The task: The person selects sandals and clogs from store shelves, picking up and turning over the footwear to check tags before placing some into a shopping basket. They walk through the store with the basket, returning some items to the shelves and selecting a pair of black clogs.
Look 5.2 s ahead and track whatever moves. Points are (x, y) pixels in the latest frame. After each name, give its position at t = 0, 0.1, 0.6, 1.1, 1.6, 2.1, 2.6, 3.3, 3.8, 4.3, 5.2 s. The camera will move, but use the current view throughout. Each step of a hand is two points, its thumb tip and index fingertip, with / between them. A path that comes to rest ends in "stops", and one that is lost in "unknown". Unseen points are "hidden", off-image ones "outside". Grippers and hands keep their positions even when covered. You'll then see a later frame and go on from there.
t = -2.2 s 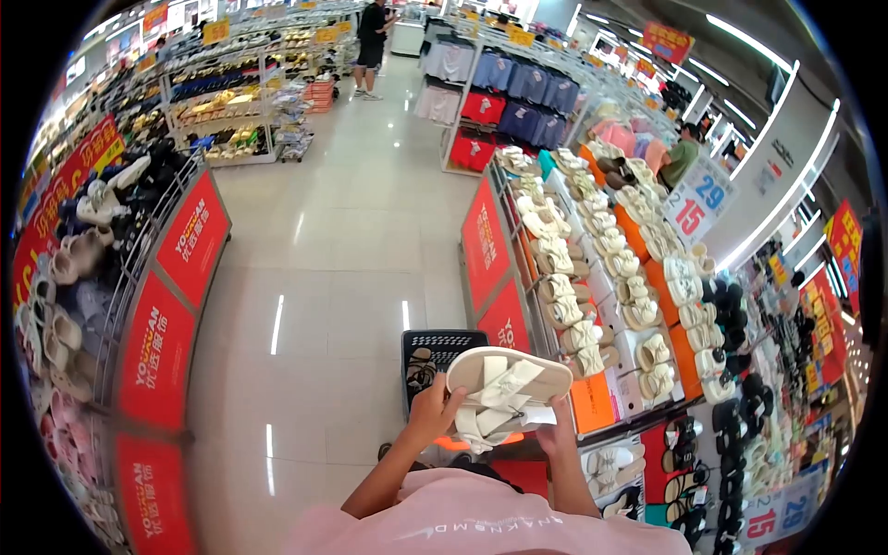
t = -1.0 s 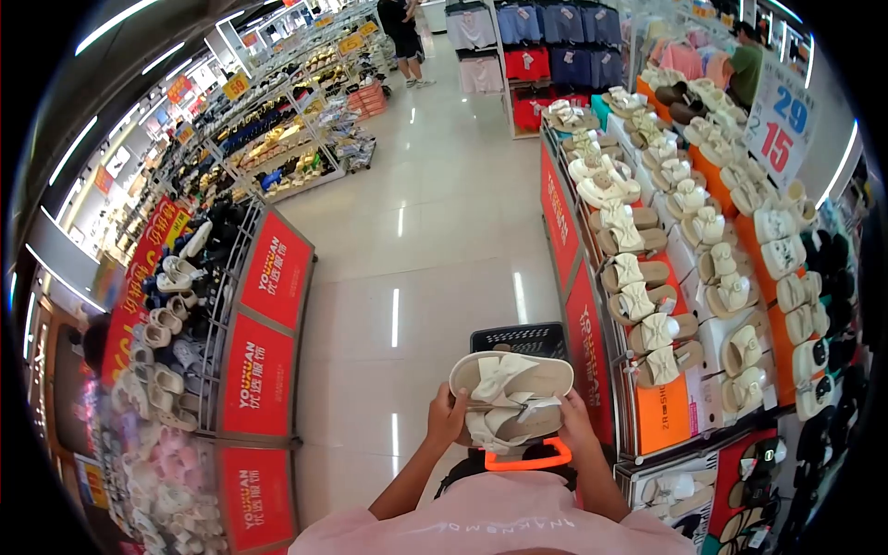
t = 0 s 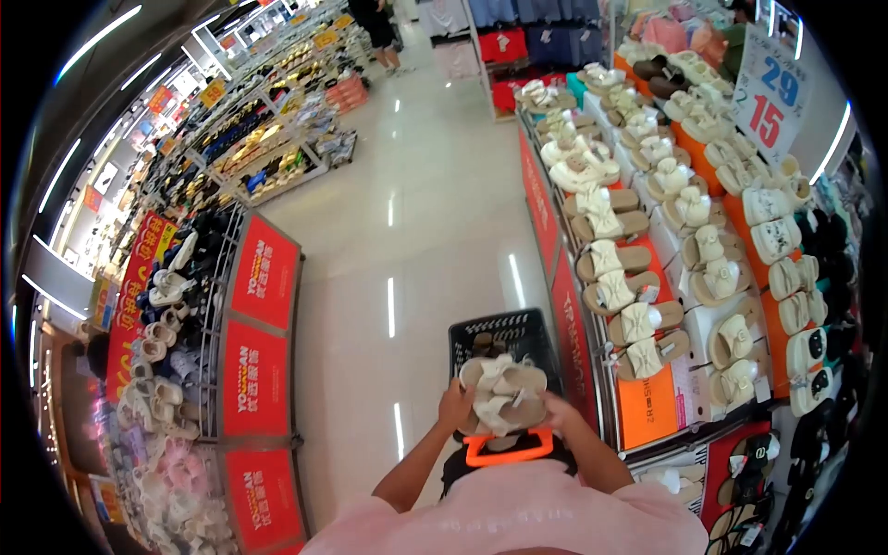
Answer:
pair of cream strappy sandals: (502, 394) (503, 397) (489, 381) (494, 390) (480, 379) stops
black shopping basket with orange handle: (502, 354) (502, 354) (502, 354) (502, 354) (495, 376) (493, 376) (480, 364) (468, 359) (451, 358) (435, 364) (408, 386)
left hand: (473, 385)/(464, 389) (473, 388)/(466, 392) (461, 392)/(458, 391) (426, 464)/(425, 458) (478, 469)/(481, 449) (496, 465)/(497, 454) (515, 441)/(514, 430) (521, 396)/(517, 397) (513, 383)/(507, 385) (504, 370)/(501, 370) (452, 339)/(447, 340)
right hand: (536, 388)/(522, 393) (533, 391)/(524, 399) (502, 375)/(514, 372) (498, 413)/(498, 411) (530, 432)/(541, 426) (519, 439)/(527, 439) (527, 405)/(531, 404) (518, 363)/(521, 358) (504, 349)/(506, 345) (481, 338)/(486, 334) (415, 330)/(413, 327)

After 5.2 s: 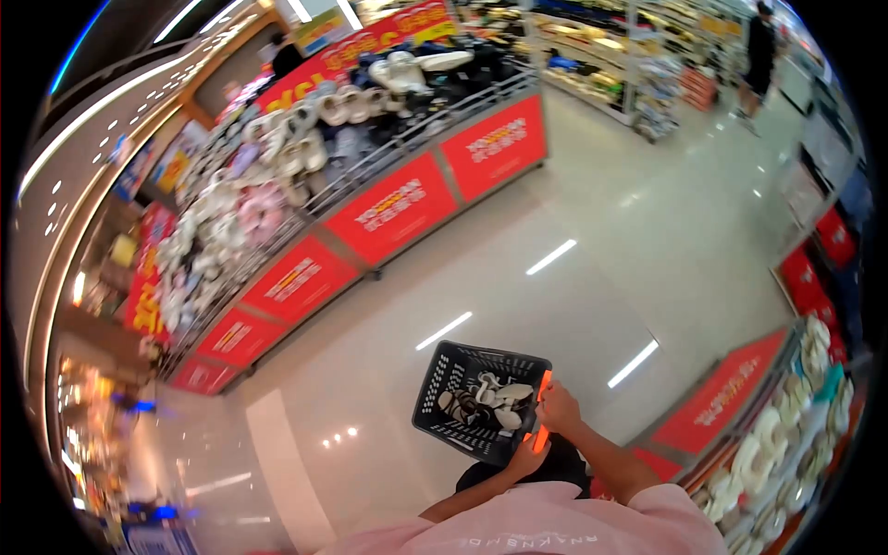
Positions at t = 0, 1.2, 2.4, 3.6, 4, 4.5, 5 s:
black shopping basket with orange handle: (483, 400) (397, 452) (346, 452) (338, 460) (326, 484) (316, 512) (288, 518)
left hand: (549, 444)/(546, 435) (464, 418)/(461, 414) (393, 439)/(392, 442) (380, 442)/(380, 446) (361, 457)/(362, 458) (334, 480)/(338, 483) (317, 503)/(322, 508)
right hand: (542, 408)/(544, 402) (351, 349)/(359, 342) (134, 382)/(142, 346) (307, 373)/(304, 373) (347, 441)/(342, 440) (324, 466)/(321, 464) (304, 493)/(303, 487)

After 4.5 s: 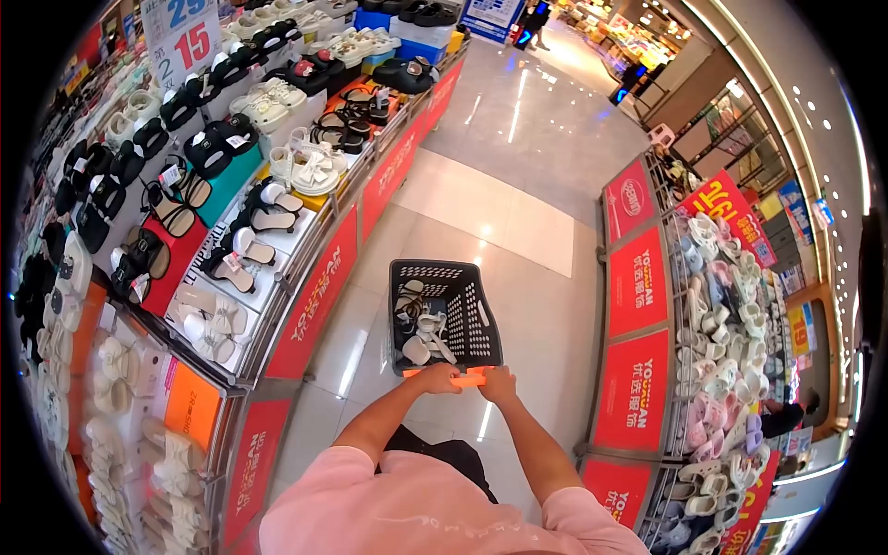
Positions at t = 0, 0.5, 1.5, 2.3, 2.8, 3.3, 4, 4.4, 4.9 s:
black shopping basket with orange handle: (443, 318) (437, 283) (459, 213) (466, 191) (467, 176) (476, 158) (487, 137) stops
left hand: (459, 394)/(453, 384) (450, 332)/(442, 325) (464, 207)/(460, 207) (481, 172)/(476, 172) (487, 153)/(482, 152) (491, 128)/(487, 128) (498, 96)/(496, 92) (461, 30)/(453, 23) (425, 12)/(419, 8)
right hand: (480, 382)/(485, 377) (471, 328)/(477, 327) (476, 211)/(483, 215) (493, 176)/(496, 180) (500, 155)/(502, 159) (499, 135)/(503, 139) (504, 108)/(506, 111) (504, 108)/(504, 113) (498, 80)/(499, 85)

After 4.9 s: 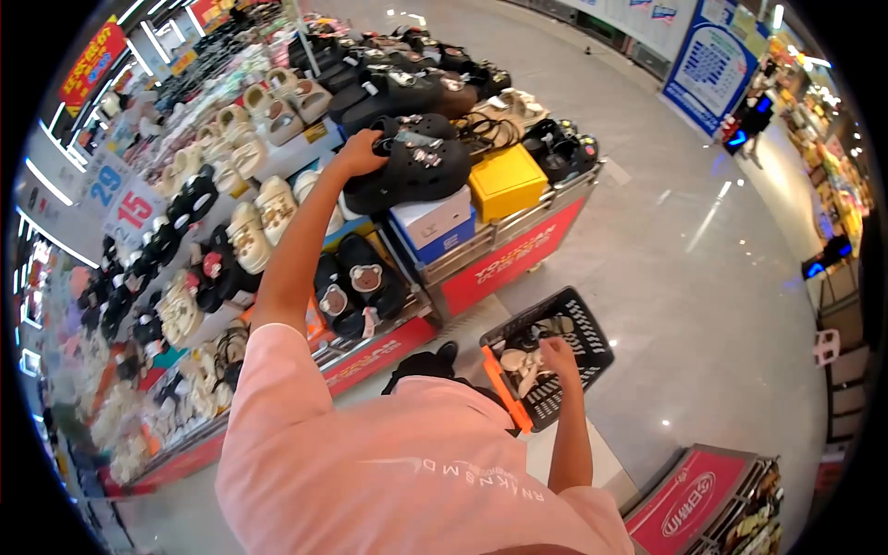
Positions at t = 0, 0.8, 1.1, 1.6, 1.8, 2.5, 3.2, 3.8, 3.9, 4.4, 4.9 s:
pair of black clogs with charms: (409, 162) (383, 155) (385, 157) (386, 158) (381, 156) (377, 158) (395, 152) (576, 318) (579, 341) (613, 374) (569, 366)
left hand: (388, 155)/(384, 138) (380, 178)/(368, 159) (381, 182)/(371, 164) (383, 179)/(375, 159) (382, 181)/(375, 160) (382, 178)/(375, 159) (377, 179)/(372, 161) (537, 315)/(548, 298) (549, 331)/(560, 314) (581, 371)/(584, 353) (538, 374)/(545, 355)
right hand: (540, 341)/(543, 345) (409, 184)/(415, 167) (419, 156)/(421, 143) (418, 139)/(416, 131) (401, 127)/(388, 116) (391, 146)/(393, 139) (496, 216)/(499, 218) (553, 359)/(554, 348) (561, 374)/(560, 363) (575, 389)/(581, 391) (552, 379)/(552, 391)

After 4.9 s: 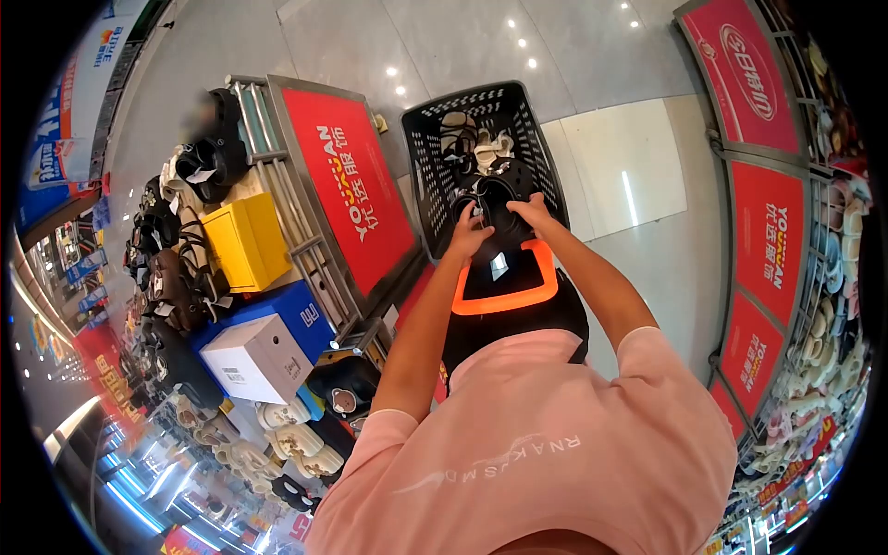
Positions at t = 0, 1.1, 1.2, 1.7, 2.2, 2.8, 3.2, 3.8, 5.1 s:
black shopping basket with orange handle: (484, 169) (479, 169) (478, 165) (459, 112) (423, 55) (393, 1) outside (306, 5) (224, 50)
pair of black clogs with charms: (494, 201) (191, 146) stops
left hand: (494, 229)/(474, 202) (484, 303)/(479, 301) (482, 294)/(478, 293) (472, 229)/(464, 225) (450, 126)/(448, 125) (426, 35)/(421, 32) outside/(381, 6) outside (227, 9)/(228, 13)
right hand: (509, 206)/(527, 199) (509, 272)/(521, 280) (507, 267)/(517, 274) (494, 185)/(508, 196) (457, 97)/(477, 105) (414, 3)/(432, 6) outside outside (222, 12)/(231, 7)

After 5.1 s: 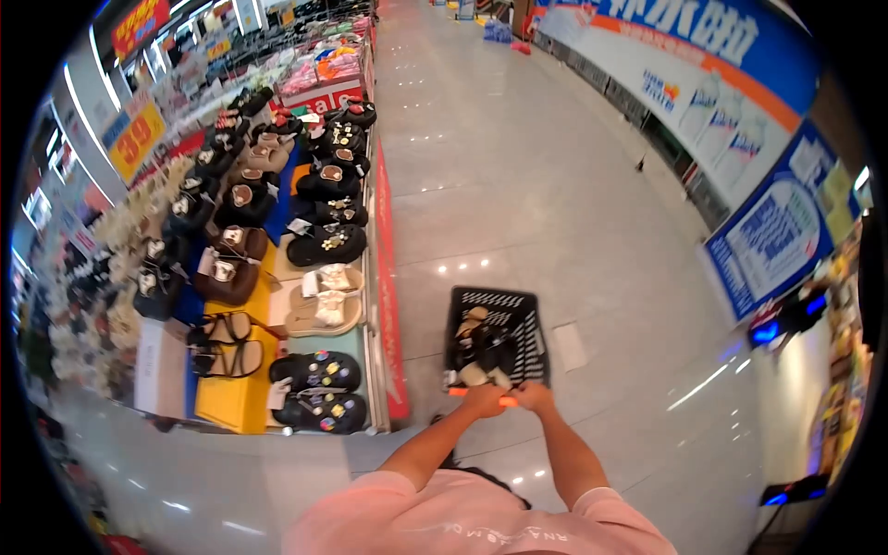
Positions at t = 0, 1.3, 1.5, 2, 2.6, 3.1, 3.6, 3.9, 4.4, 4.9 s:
black shopping basket with orange handle: (495, 340) (472, 264) (468, 254) (468, 230) (465, 209) (458, 199) stops
left hand: (503, 407)/(503, 400) (503, 274)/(499, 272) (496, 260)/(492, 259) (476, 225)/(474, 222) (472, 192)/(469, 192) (461, 165)/(455, 163) (344, 164)/(329, 160) (342, 162)/(328, 158) (338, 165)/(321, 163) (318, 161)/(315, 169)
right hand: (511, 392)/(520, 393) (511, 252)/(515, 259) (504, 241)/(508, 248) (485, 212)/(490, 219) (477, 183)/(483, 190) (474, 167)/(480, 173) (435, 154)/(436, 154) (386, 147)/(384, 144) (347, 156)/(336, 146) (330, 158)/(328, 156)

